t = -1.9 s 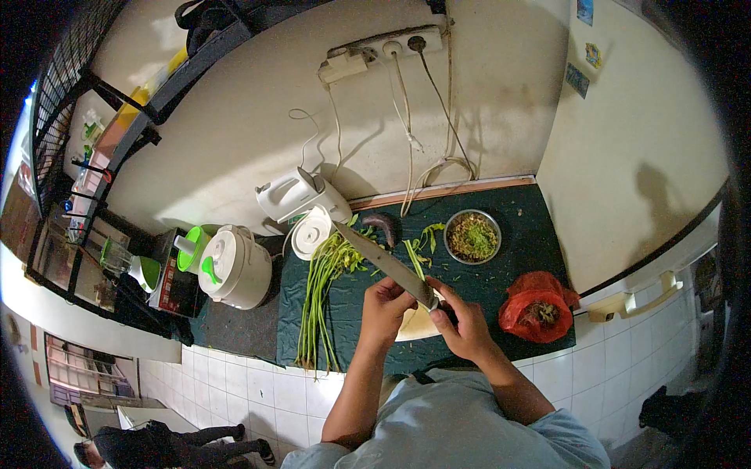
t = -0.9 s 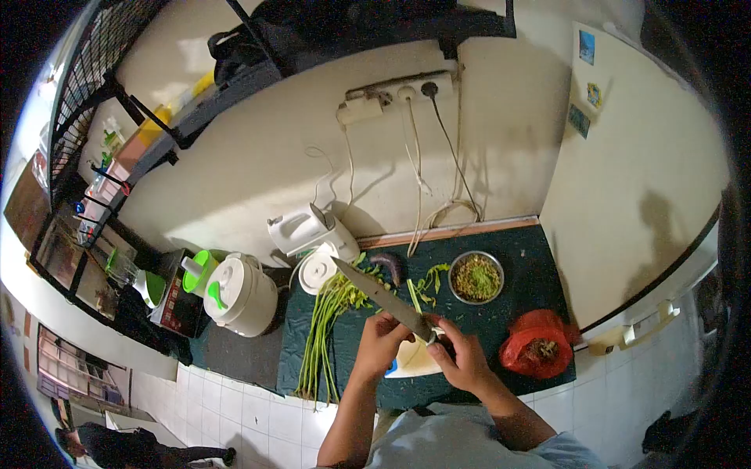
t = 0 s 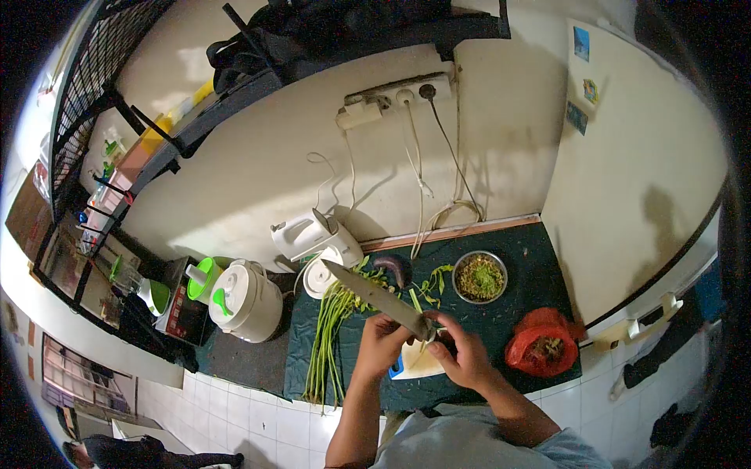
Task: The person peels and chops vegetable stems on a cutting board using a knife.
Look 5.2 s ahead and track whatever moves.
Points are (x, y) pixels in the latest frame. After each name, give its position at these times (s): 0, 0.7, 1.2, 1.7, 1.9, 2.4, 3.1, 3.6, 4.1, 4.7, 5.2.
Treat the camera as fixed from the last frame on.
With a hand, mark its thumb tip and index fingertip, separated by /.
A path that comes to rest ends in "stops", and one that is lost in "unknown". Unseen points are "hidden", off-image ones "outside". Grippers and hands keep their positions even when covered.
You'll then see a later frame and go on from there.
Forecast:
large kitchen knife with black handle: (388, 304) (393, 298) (394, 302) (393, 306) (395, 306) (428, 288) (424, 300) (432, 282) (435, 302) (401, 312) (400, 312)
green vegetable stem: (417, 305) (424, 307) (425, 327) (425, 351) (427, 353) (420, 334) (411, 331) (420, 316) (404, 312) (407, 309) (413, 309)
left hand: (413, 323)/(416, 316) (422, 321)/(424, 318) (422, 324)/(424, 320) (425, 329)/(425, 326) (422, 327)/(423, 323) (413, 321)/(413, 320) (400, 319)/(395, 317) (418, 330)/(417, 329) (415, 327)/(414, 325) (417, 328)/(416, 322) (420, 331)/(422, 326)
right hand: (432, 346)/(434, 316) (436, 342)/(439, 314) (436, 347)/(439, 317) (431, 352)/(438, 316) (433, 352)/(439, 318) (449, 320)/(441, 312) (425, 346)/(432, 323) (432, 338)/(442, 307) (437, 335)/(443, 308) (440, 350)/(432, 330) (438, 354)/(437, 333)

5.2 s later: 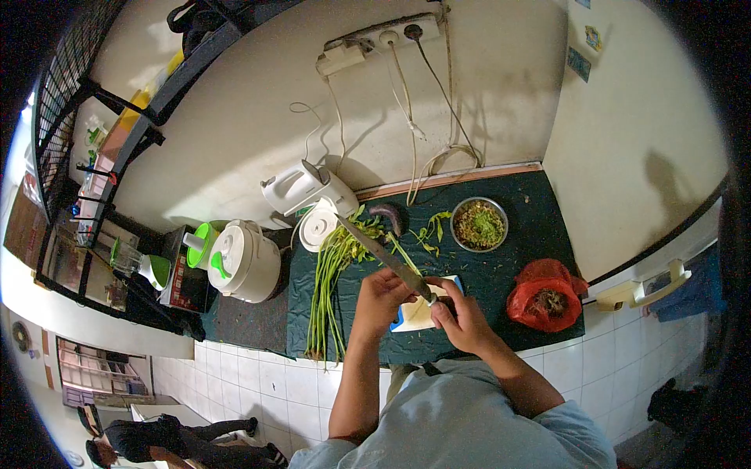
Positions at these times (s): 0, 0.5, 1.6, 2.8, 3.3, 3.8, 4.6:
green vegetable stem: (405, 257) (405, 255) (418, 252) (417, 255) (426, 255) (426, 263) (427, 269)
left hand: (413, 281)/(415, 276) (411, 283)/(414, 275) (417, 283)/(421, 281) (420, 286)/(423, 282) (425, 290)/(427, 283) stops

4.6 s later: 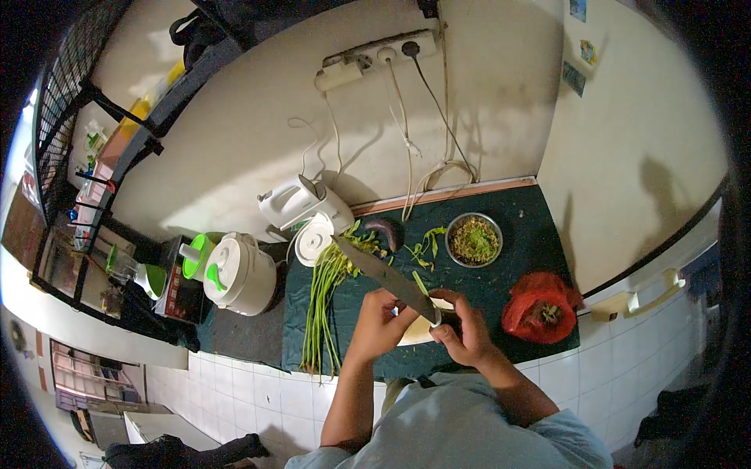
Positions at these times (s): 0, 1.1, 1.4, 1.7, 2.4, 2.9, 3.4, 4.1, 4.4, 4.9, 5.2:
large kitchen knife with black handle: (394, 281) (391, 278) (387, 280) (390, 274) (390, 276) (388, 276) (417, 250) (427, 251) (425, 255) (408, 272) (410, 276)
green vegetable stem: (421, 286) (419, 297) (418, 295) (424, 300) (429, 321) (430, 327) (436, 323) (433, 310) (431, 311) (422, 312) (424, 313)
left hand: (420, 304)/(424, 300) (415, 307)/(417, 300) (413, 303)/(413, 296) (416, 306)/(418, 301) (411, 298)/(415, 286) (414, 306)/(417, 299) (418, 300)/(420, 293) (417, 298)/(424, 296) (419, 300)/(418, 296) (406, 302)/(405, 297) (405, 302)/(407, 295)
right hand: (432, 329)/(434, 293) (430, 328)/(431, 293) (429, 329)/(429, 295) (431, 325)/(432, 294) (429, 324)/(432, 294) (429, 325)/(432, 295) (448, 302)/(429, 298) (458, 286)/(434, 312) (453, 287)/(428, 309) (435, 297)/(424, 318) (435, 297)/(426, 318)

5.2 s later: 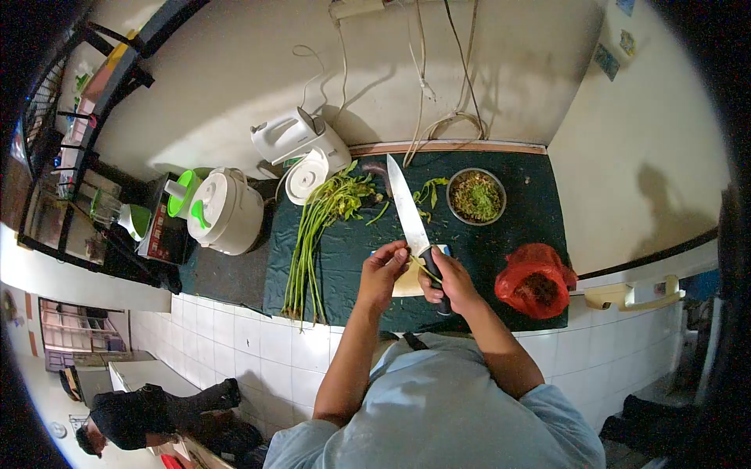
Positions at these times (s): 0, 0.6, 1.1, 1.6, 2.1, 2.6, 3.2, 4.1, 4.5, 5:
large kitchen knife with black handle: (412, 223) (456, 243) (453, 297) (434, 263) (437, 281) (435, 259) (441, 280) (428, 279) (424, 273) (422, 272)
green vegetable stem: (421, 265) (409, 252) (410, 255) (407, 234) (392, 226) (388, 230) (406, 267) (412, 268) (412, 269) (411, 275)
left hand: (402, 250)/(404, 244) (415, 279)/(408, 263) (400, 247)/(400, 244) (398, 246)/(393, 240) (396, 241)/(391, 237) (390, 243)/(386, 239) (398, 278)/(395, 274) (403, 280)/(407, 274) (401, 279)/(407, 275) (399, 283)/(405, 280)
right hand: (437, 250)/(425, 271) (465, 273)/(464, 278) (473, 322)/(479, 307) (456, 280)/(465, 274) (459, 300)/(469, 295) (452, 277)/(462, 274) (454, 309)/(465, 310) (437, 312)/(447, 312) (431, 301)/(440, 299) (432, 298)/(441, 299)

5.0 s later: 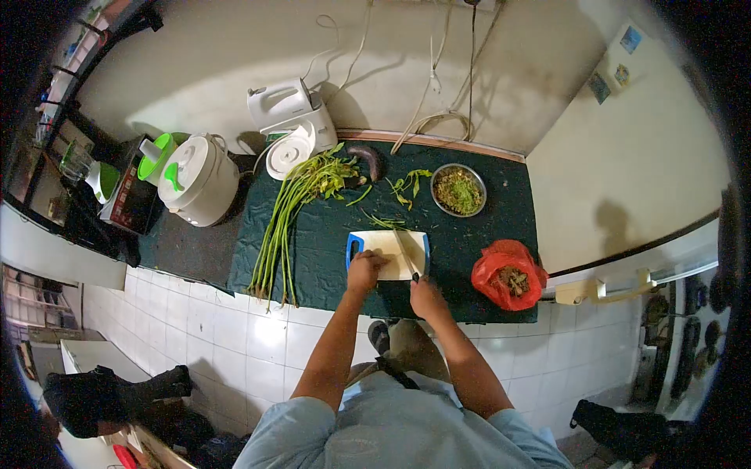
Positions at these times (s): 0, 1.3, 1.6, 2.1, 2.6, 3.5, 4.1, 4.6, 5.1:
large kitchen knife with black handle: (405, 253) (395, 255) (395, 260) (392, 256) (389, 254) (381, 249) (380, 258) stops
green vegetable stem: (392, 257) (386, 259) (387, 261) (384, 260) (382, 264) (375, 264) (372, 272) stops
left hand: (379, 264)/(385, 262) (377, 266)/(378, 261) (377, 270)/(380, 264) (370, 268)/(372, 265) (371, 275)/(374, 271) (366, 273)/(365, 272) (363, 286)/(367, 277) (363, 290)/(370, 274) (366, 295)/(371, 274)
right hand: (414, 280)/(422, 282) (402, 280)/(411, 282) (401, 291)/(411, 293) (401, 288)/(411, 289) (399, 283)/(409, 284) (391, 275)/(400, 276) (387, 287)/(398, 288) (388, 292)/(398, 293) (386, 290)/(395, 293)

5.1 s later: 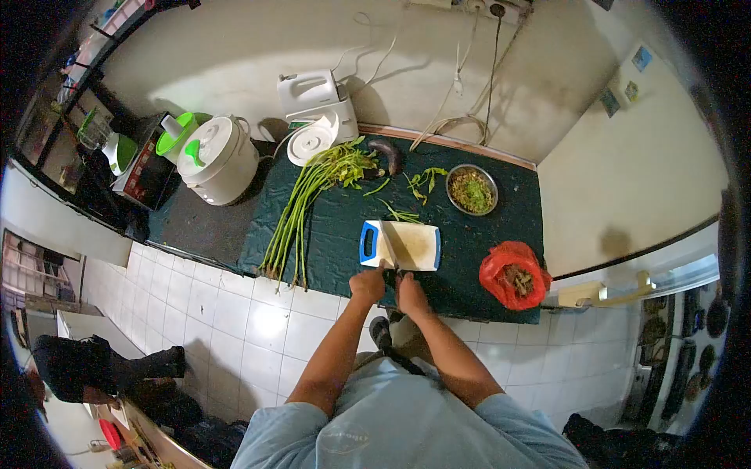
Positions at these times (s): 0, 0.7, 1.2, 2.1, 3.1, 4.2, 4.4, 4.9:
large kitchen knife with black handle: (390, 246) (385, 251) (387, 252) (445, 252) (435, 253) (413, 251) (414, 243) (411, 239)
thin green stem strip: (401, 215) (401, 215) (401, 215) (400, 211) (402, 245) stops
left hand: (377, 281)/(383, 261) (376, 283)/(384, 260) (377, 280)/(381, 262) (390, 201)/(394, 197) (393, 247)/(394, 244) (387, 250)/(391, 249) stops
right hand: (397, 278)/(405, 282) (394, 283)/(400, 287) (394, 279)/(402, 279) (445, 280)/(456, 281) (440, 288)/(449, 290) (409, 279)/(415, 285) (407, 273)/(418, 272) (404, 267)/(410, 278)

